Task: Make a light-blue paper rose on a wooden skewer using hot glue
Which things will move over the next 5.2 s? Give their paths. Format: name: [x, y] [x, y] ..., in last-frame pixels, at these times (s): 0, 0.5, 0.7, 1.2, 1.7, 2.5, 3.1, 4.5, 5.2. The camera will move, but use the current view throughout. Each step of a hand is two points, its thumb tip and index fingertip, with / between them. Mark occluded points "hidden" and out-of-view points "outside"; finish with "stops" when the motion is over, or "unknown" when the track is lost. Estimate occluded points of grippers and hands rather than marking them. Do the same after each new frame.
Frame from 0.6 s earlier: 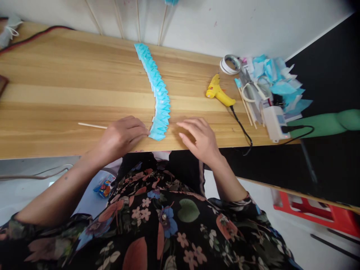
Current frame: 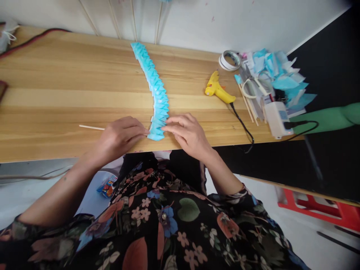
wooden skewer: [100, 128] [100, 129] [102, 125] [105, 122] [106, 120] [106, 115] [113, 111] [112, 110] [132, 125]
left hand: [145, 134]/[148, 136] [145, 135]/[147, 137] [144, 135]/[146, 139] [141, 137]/[143, 141] [139, 139]/[140, 144] [141, 132]/[142, 136] [141, 130]/[141, 135] [143, 129]/[145, 127] [130, 126]/[123, 133]
right hand: [172, 130]/[159, 131] [168, 129]/[156, 133] [168, 129]/[156, 133] [167, 129]/[156, 134] [168, 130]/[156, 133] [167, 129]/[156, 133] [166, 129]/[154, 133] [182, 132]/[167, 127] [184, 129]/[172, 123]

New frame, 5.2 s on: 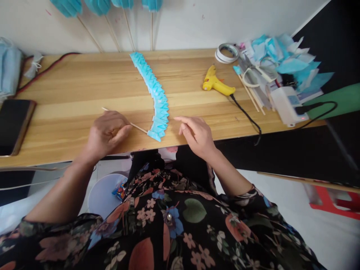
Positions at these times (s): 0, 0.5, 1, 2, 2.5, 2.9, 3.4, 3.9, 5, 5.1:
light-blue paper petal strip: [158, 94] [156, 90] [154, 85] [156, 91] stops
wooden skewer: [134, 125] [138, 121] [136, 110] [103, 115] stops
yellow hot glue gun: [214, 83] [214, 83] [214, 83] [212, 81] [238, 79] [186, 122] [178, 127] [177, 127] [183, 141] [186, 141]
left hand: [132, 125]/[127, 133] [137, 118]/[136, 123] [131, 110]/[134, 114] [136, 128]/[138, 131] stops
right hand: [182, 125]/[171, 120] [163, 118]/[160, 121] [221, 89]/[223, 74] [212, 91]/[221, 77] [234, 82]/[214, 96] [181, 131]/[181, 144] [173, 138]/[179, 148] [171, 138]/[181, 148] [180, 152]/[189, 156] [182, 154]/[190, 157]

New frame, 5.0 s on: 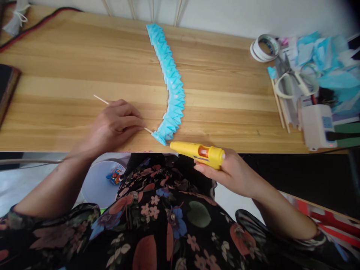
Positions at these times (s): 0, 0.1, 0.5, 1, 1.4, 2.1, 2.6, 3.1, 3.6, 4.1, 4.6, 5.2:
yellow hot glue gun: [200, 154] [204, 155] [231, 143] [253, 99] stops
left hand: [144, 124]/[143, 129] [144, 124]/[143, 128] [145, 121]/[145, 127] [145, 124]/[145, 125] [146, 121]/[145, 126] [146, 119]/[146, 128] [147, 121]/[147, 126] [148, 118]/[149, 124] [149, 121]/[150, 124] [147, 123]/[149, 128] [149, 125]/[150, 129] [149, 126]/[152, 132]
right hand: [193, 165]/[201, 169] [196, 167]/[201, 170] [220, 153]/[211, 156] [247, 108]/[258, 93] [215, 128]/[210, 118] [182, 146]/[175, 142] [185, 143]/[177, 138] [186, 142]/[179, 138] [188, 142]/[180, 137] [180, 141]/[177, 137] [171, 138]/[171, 130] [168, 139]/[171, 130]

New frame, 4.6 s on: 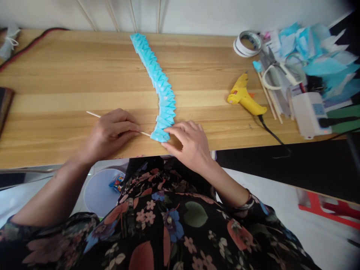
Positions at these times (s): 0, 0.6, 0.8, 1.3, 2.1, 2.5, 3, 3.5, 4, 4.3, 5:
wooden skewer: [97, 116] [94, 118] [98, 118] [93, 122] [94, 125] [94, 125] [94, 126] [93, 126] [91, 122] [92, 122] [97, 124]
right hand: [163, 140]/[163, 132] [161, 142]/[163, 133] [160, 143]/[163, 133] [171, 143]/[170, 144] [170, 142]/[169, 146] [165, 142]/[162, 124] [169, 147]/[164, 139] [169, 147]/[166, 147] [171, 147]/[166, 148] [180, 150]/[167, 140] [193, 134]/[185, 114]

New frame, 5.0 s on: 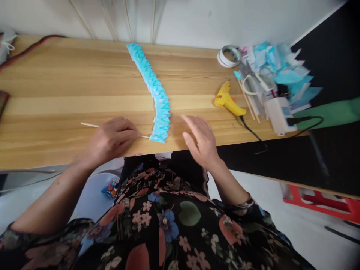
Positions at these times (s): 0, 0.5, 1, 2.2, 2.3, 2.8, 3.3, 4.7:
light-blue paper petal strip: [159, 93] [159, 95] [157, 94] [172, 85] [172, 85] [173, 89] [159, 79] [159, 78]
wooden skewer: [94, 126] [99, 128] [101, 127] [131, 125] [131, 125] [131, 125] [121, 117] [136, 121]
yellow hot glue gun: [226, 100] [226, 100] [226, 100] [226, 100] [226, 100] [222, 102] [271, 83] [188, 117]
left hand: [136, 135]/[140, 138] [136, 136]/[140, 139] [137, 133]/[141, 136] [153, 95]/[149, 102] [165, 94]/[161, 97] [165, 100]/[160, 104] [149, 83]/[148, 91] [127, 113]/[126, 120]
right hand: [185, 134]/[177, 116] [227, 106]/[228, 94] [143, 57]/[148, 59] [231, 86]/[234, 70] [230, 101]/[234, 88] [221, 109]/[227, 99] [265, 94]/[245, 101] [179, 126]/[177, 128]

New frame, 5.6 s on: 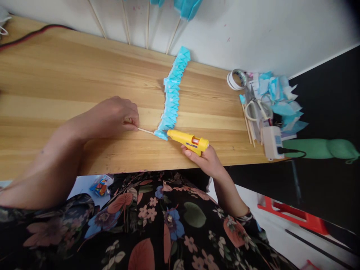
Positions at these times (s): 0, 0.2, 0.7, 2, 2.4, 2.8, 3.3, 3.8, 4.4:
yellow hot glue gun: [191, 142] [190, 141] [190, 142] [192, 140] [198, 133] [195, 134] [195, 134] [194, 139] [191, 139]
right hand: [183, 151]/[180, 150] [182, 151]/[179, 150] [183, 151]/[182, 151] [185, 149]/[185, 149] [188, 142]/[185, 141] [186, 142]/[186, 144] [186, 142]/[188, 146] [186, 148]/[184, 148] [185, 148]/[184, 149]

